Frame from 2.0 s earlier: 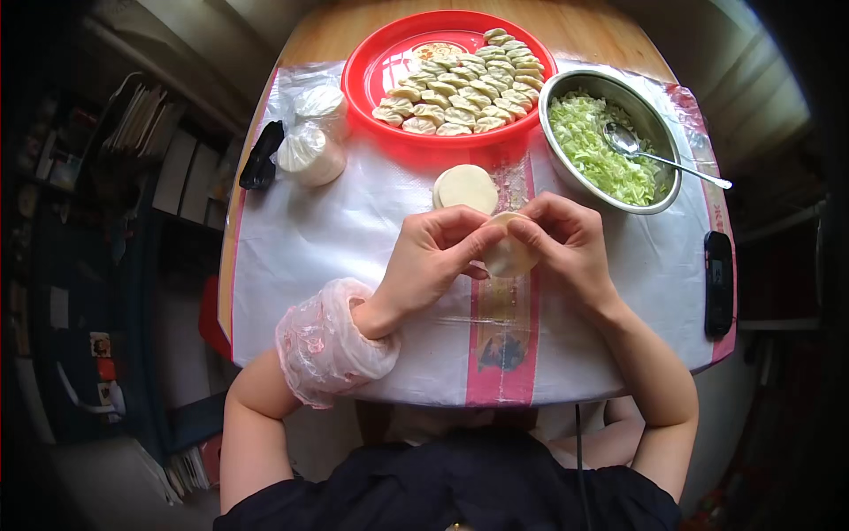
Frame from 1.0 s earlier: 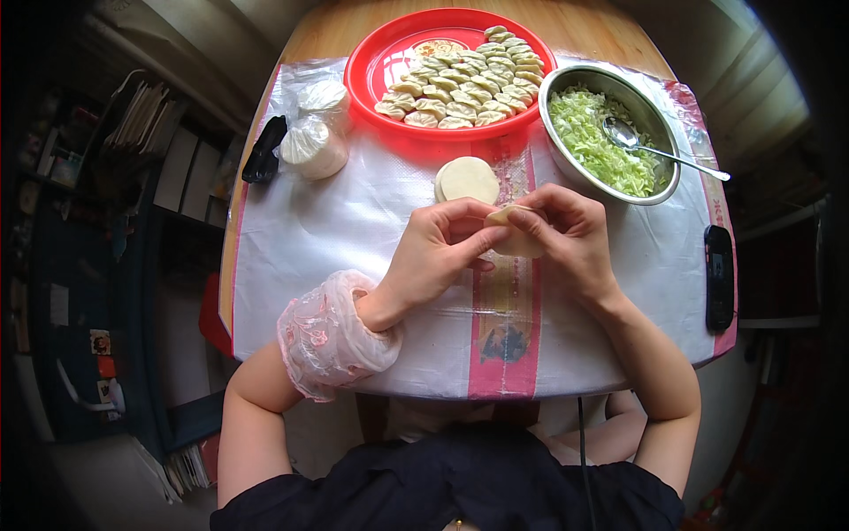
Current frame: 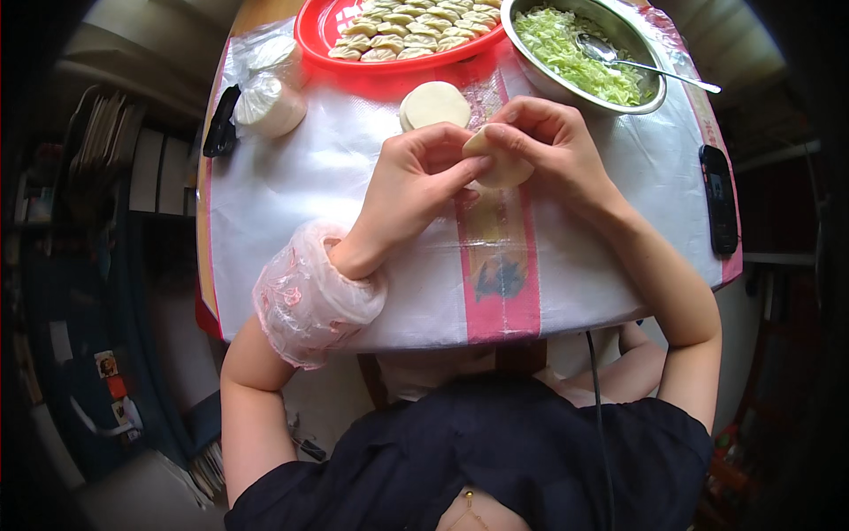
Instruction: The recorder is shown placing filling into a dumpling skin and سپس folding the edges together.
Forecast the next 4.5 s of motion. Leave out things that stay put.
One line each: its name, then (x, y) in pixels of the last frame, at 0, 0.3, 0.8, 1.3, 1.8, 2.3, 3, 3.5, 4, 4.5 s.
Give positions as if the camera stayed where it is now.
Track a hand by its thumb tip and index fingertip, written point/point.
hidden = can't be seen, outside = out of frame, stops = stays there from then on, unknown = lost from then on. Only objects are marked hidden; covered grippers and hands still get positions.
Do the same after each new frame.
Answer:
round dumpling wrapper: (499, 158) (499, 153) (502, 153) (499, 156) (492, 138) (479, 144) (474, 151) (483, 153) (474, 144) (472, 149)
left hand: (484, 161)/(487, 152) (486, 157)/(487, 150) (489, 154)/(491, 146) (486, 154)/(490, 148) (482, 145)/(482, 126) (457, 135)/(466, 127) (454, 135)/(464, 128) (463, 140)/(470, 132) (455, 131)/(461, 120) (464, 139)/(471, 131)
right hand: (493, 132)/(488, 137) (497, 128)/(486, 133) (498, 126)/(489, 131) (494, 130)/(488, 134) (501, 117)/(492, 123) (496, 136)/(493, 131) (489, 139)/(489, 133) (495, 141)/(493, 134) (489, 136)/(488, 127) (488, 142)/(488, 138)

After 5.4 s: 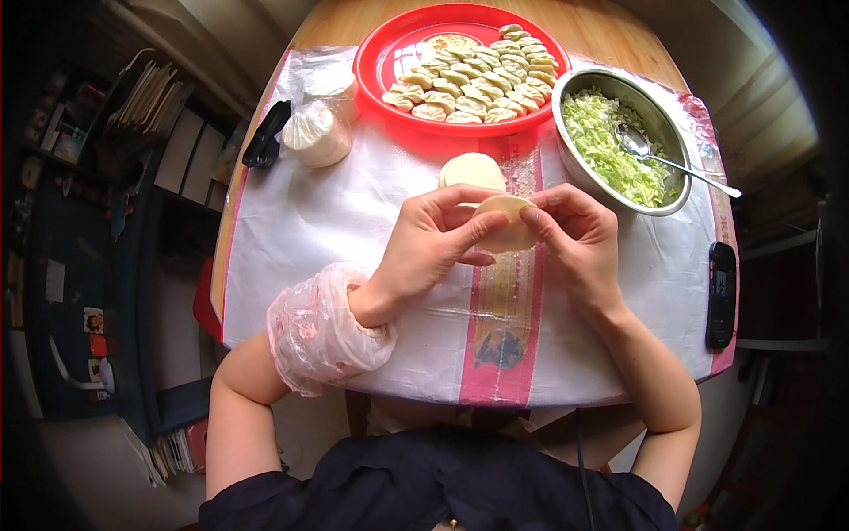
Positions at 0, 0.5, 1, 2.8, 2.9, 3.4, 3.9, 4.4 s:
left hand: (497, 211)/(504, 205) (504, 224)/(510, 216) (488, 207)/(495, 193) (502, 223)/(506, 214) (502, 223)/(507, 217) (505, 227)/(508, 221) (507, 228)/(511, 224) (507, 235)/(509, 217)

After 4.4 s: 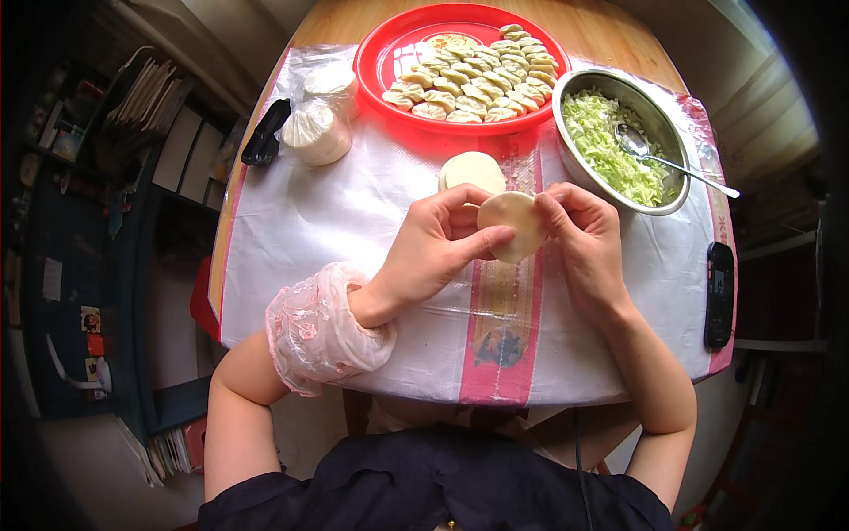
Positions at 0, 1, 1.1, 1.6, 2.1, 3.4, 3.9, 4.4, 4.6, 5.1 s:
left hand: (508, 233)/(510, 216) (497, 211)/(505, 223) (498, 213)/(504, 225) (511, 232)/(512, 220) stops

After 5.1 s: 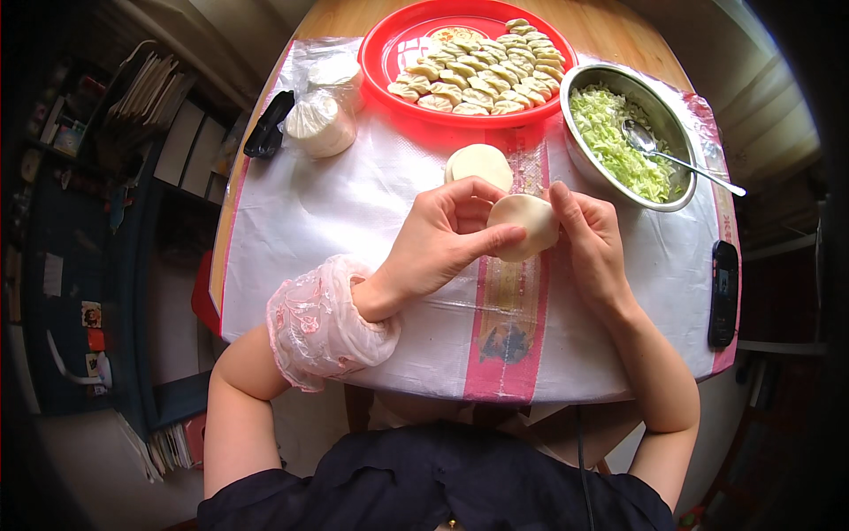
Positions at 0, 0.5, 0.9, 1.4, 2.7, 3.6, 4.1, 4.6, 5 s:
left hand: (517, 231)/(516, 211) (513, 218)/(516, 214) (516, 233)/(515, 208) (521, 241)/(516, 206) (514, 221)/(516, 220) (514, 220)/(518, 217) (508, 211)/(515, 215) (516, 220)/(519, 219) (511, 218)/(517, 221)

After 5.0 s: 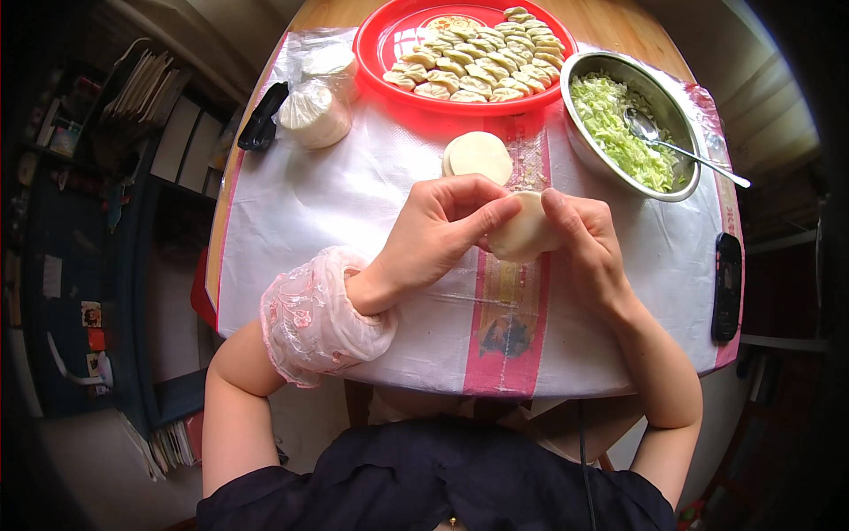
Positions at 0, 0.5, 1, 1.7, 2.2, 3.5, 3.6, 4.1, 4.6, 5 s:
round dumpling wrapper: (521, 226) (521, 224) (527, 216) (518, 221) (521, 223) (556, 210) stops
left hand: (511, 207)/(517, 210) (507, 203)/(514, 206) (514, 207)/(517, 206) (512, 206)/(515, 209) (512, 207)/(516, 209) (510, 207)/(496, 163) (511, 209)/(491, 150) (513, 217)/(493, 146) (503, 204)/(484, 150) (512, 217)/(486, 149)
right hand: (550, 195)/(515, 221) (540, 197)/(508, 209) (552, 188)/(514, 209) (545, 197)/(511, 217) (543, 200)/(510, 215) (576, 185)/(543, 206) (585, 182)/(552, 207) (587, 182)/(554, 208) unknown

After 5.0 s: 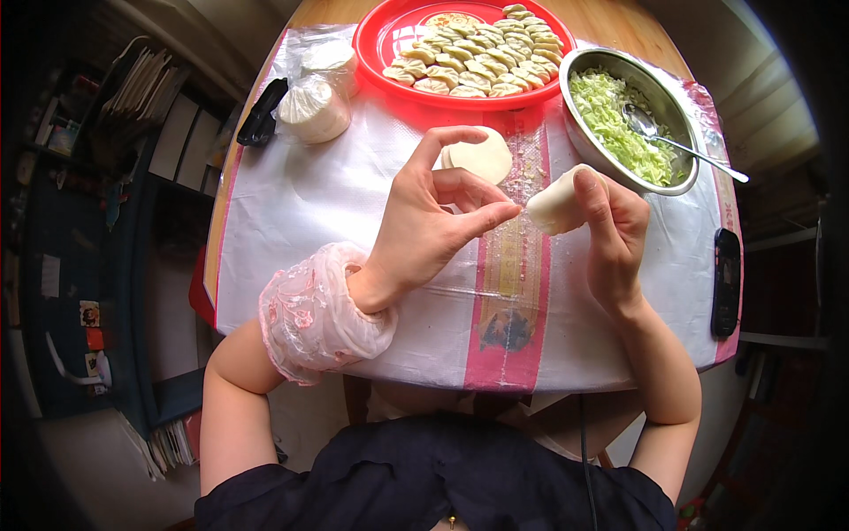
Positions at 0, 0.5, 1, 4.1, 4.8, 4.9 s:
left hand: (513, 210)/(486, 143) (497, 203)/(471, 128) (485, 186)/(467, 128) (501, 189)/(468, 129) (482, 167)/(503, 154) (487, 170)/(507, 163)
right hand: (584, 177)/(552, 204) (580, 178)/(549, 205) (577, 179)/(547, 208) (566, 181)/(542, 213) stops

